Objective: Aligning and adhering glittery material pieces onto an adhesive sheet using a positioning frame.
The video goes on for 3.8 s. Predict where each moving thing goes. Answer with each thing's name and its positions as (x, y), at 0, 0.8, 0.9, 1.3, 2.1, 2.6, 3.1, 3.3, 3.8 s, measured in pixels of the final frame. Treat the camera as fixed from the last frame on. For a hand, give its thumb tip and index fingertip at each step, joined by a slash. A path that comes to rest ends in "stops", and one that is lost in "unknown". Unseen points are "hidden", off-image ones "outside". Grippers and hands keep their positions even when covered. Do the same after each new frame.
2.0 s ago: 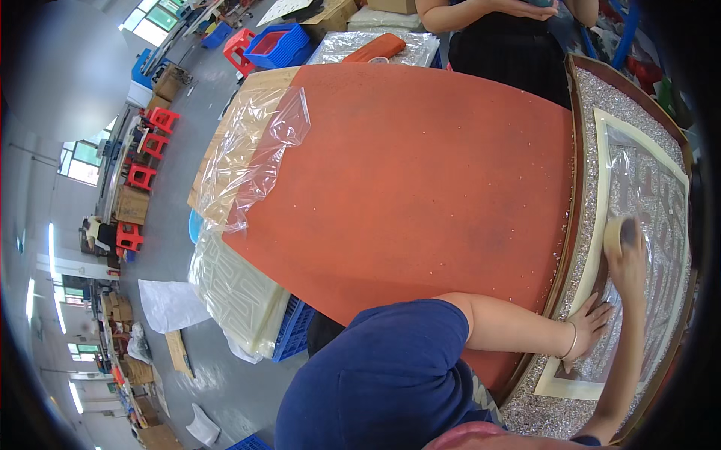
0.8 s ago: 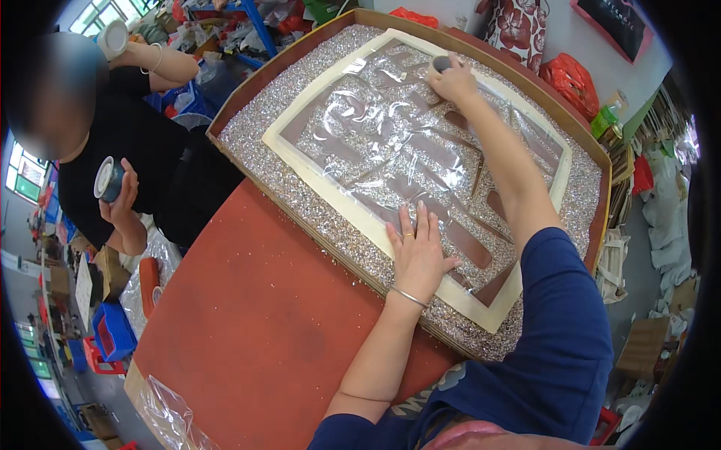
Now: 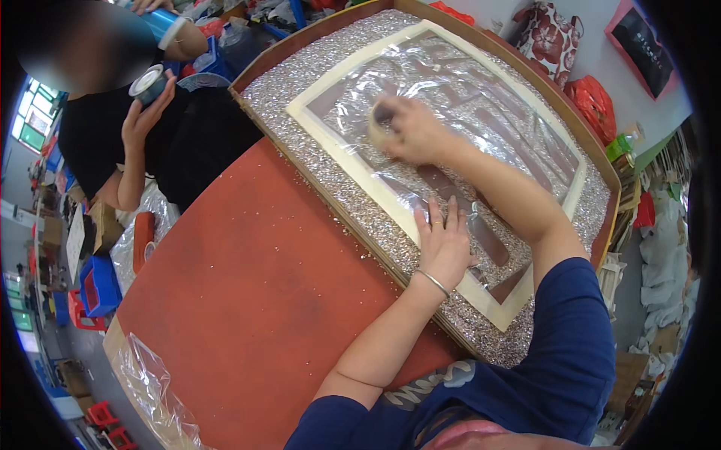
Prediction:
roll of beige tape: (385, 121) (365, 122) (360, 107) (347, 87) (395, 72) (441, 45) (423, 46) (438, 42) (458, 65)
right hand: (385, 143)/(391, 129) (366, 144)/(352, 117) (358, 125)/(348, 99) (342, 110)/(330, 82) (392, 78)/(387, 57) (428, 54)/(434, 35) (419, 53)/(419, 36) (427, 48)/(432, 33) (446, 74)/(447, 53)

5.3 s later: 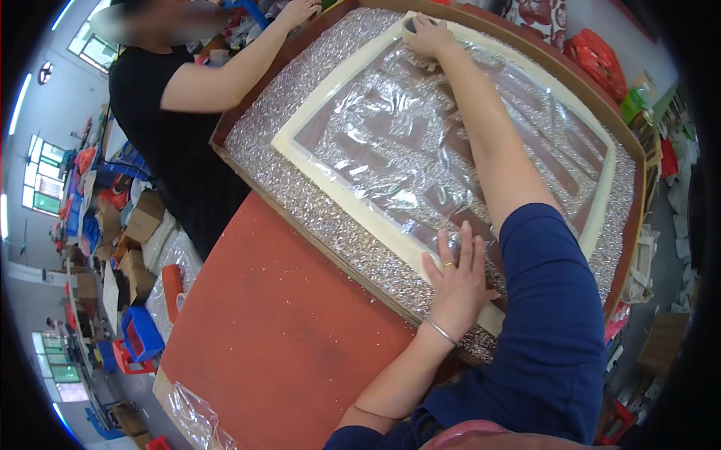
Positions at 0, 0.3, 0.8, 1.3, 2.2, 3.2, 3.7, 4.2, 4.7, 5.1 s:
roll of beige tape: (415, 28) (386, 146) (576, 155) (566, 125) (510, 248) (583, 136) (595, 159) (607, 188) (619, 229) (619, 229)
brown positioning frame with cream border: (445, 148) (445, 148) (445, 148) (445, 148) (445, 148) (445, 148) (445, 148) (450, 135) (453, 159) (457, 159)
clear adhesive sheet with glitter pieces: (445, 148) (445, 148) (445, 148) (445, 148) (445, 148) (445, 148) (445, 148) (450, 135) (453, 159) (457, 159)
right hand: (404, 39)/(416, 19) (403, 161)/(383, 146) (578, 179)/(583, 174) (566, 146)/(572, 146) (520, 276)/(512, 257) (581, 131)/(595, 132) (575, 105)/(574, 113) (553, 100)/(547, 87) (545, 136)/(537, 120) (594, 77)/(570, 71)

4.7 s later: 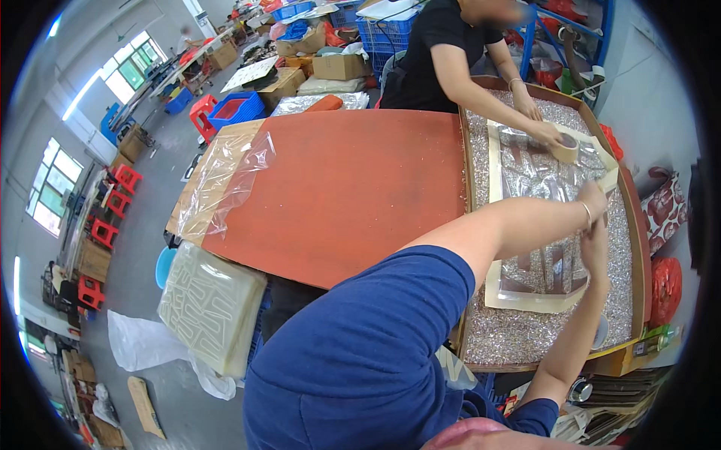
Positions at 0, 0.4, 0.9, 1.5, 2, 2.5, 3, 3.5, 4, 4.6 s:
brown positioning frame with cream border: (546, 214) (549, 213) (562, 220) (623, 196) (606, 199) (510, 168) (362, 179) (367, 193) (372, 190) (375, 192)
clear adhesive sheet with glitter pieces: (546, 214) (549, 213) (562, 220) (618, 193) (604, 199) (505, 168) (346, 177) (346, 189) stops
left hand: (609, 196)/(596, 188) (627, 195)/(625, 211) (661, 143)/(657, 154) unknown
right hand: (596, 222)/(598, 214) (642, 224)/(635, 218) (606, 227)/(636, 214) unknown

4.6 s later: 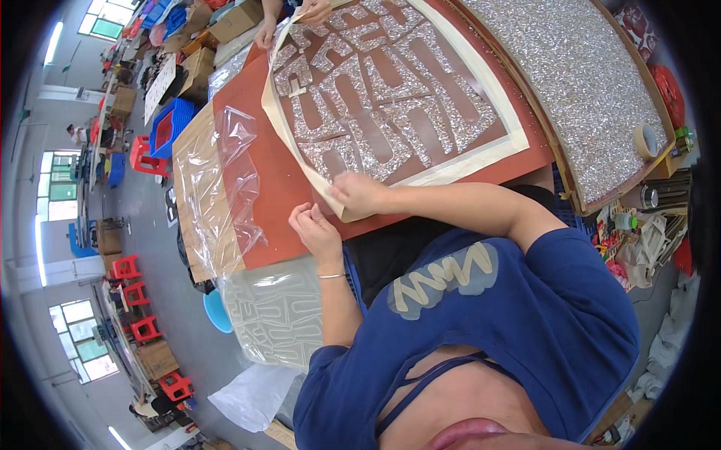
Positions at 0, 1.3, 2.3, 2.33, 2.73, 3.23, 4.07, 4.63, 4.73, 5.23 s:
brown positioning frame with cream border: (383, 92) (372, 100) (362, 101) (363, 100) (380, 94) (403, 92) (377, 95) (370, 96) (369, 102) (371, 90)
left hand: (315, 207)/(313, 211) (379, 190)/(351, 163) (354, 158)/(343, 145) (353, 152)/(343, 139) (364, 131)/(356, 115) (402, 149)/(381, 122) (431, 158)/(427, 131) (480, 145)/(460, 118) (481, 139)/(459, 113) (500, 138)/(473, 107)
right hand: (328, 188)/(340, 194) (386, 149)/(390, 151) (368, 101)/(374, 99) (369, 110)/(374, 107) (363, 126)/(347, 110) (439, 223)/(423, 170) (472, 136)/(465, 130) (483, 125)/(479, 121) (486, 89)/(484, 87) (525, 129)/(512, 111)

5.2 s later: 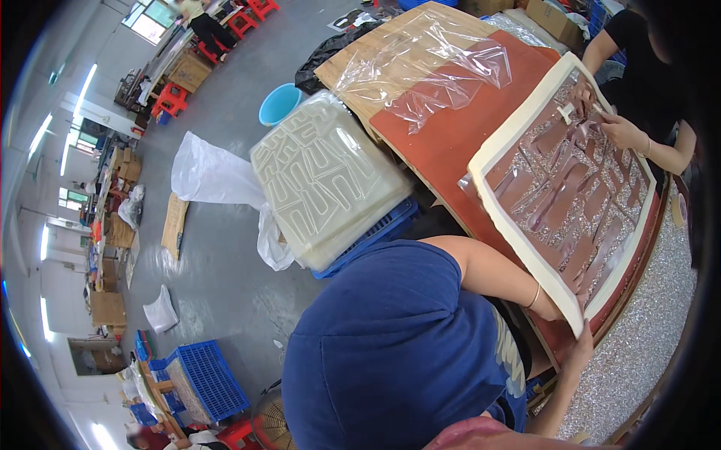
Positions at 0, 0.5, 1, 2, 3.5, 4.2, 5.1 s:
brown positioning frame with cream border: (571, 186) (575, 186) (573, 193) (581, 198) (585, 188) (569, 186) (574, 187)
left hand: (571, 316)/(588, 283) (557, 316)/(581, 270) (578, 315)/(579, 296) (590, 298)/(620, 266) (590, 268)/(603, 251) (572, 254)/(583, 234) (574, 239)/(580, 214)
right hand: (576, 333)/(587, 317) (617, 323)/(615, 308) (601, 285)/(618, 273) (620, 262)/(625, 255) (617, 296)/(620, 296) (580, 215)/(582, 215) (623, 195)/(624, 198)

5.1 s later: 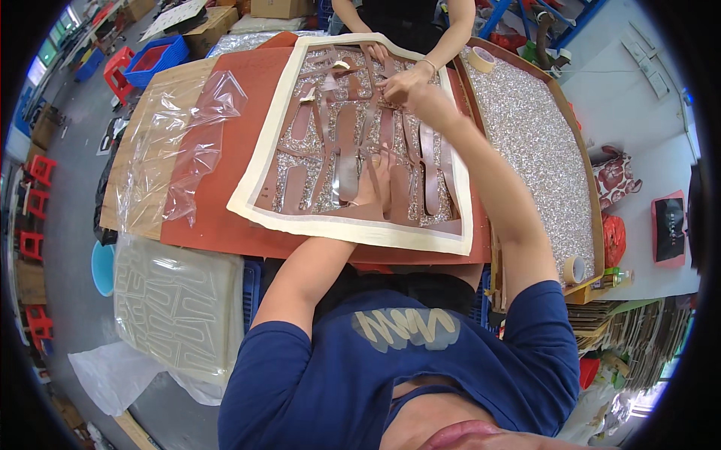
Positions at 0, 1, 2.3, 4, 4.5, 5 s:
brown positioning frame with cream border: (360, 137) (431, 89) (424, 98) hidden (531, 188) (531, 188)
clear adhesive sheet with glitter pieces: (358, 150) (358, 150) (358, 150) (358, 150) (357, 141) (371, 163)
left hand: (397, 174)/(385, 151) (436, 172)/(426, 143) (450, 143)/(447, 137) (445, 146)/(443, 136) (450, 137)/(444, 126) (302, 173)/(291, 157)
right hand: (412, 102)/(415, 103) (549, 34)/(548, 30) (510, 115)/(497, 99) unknown

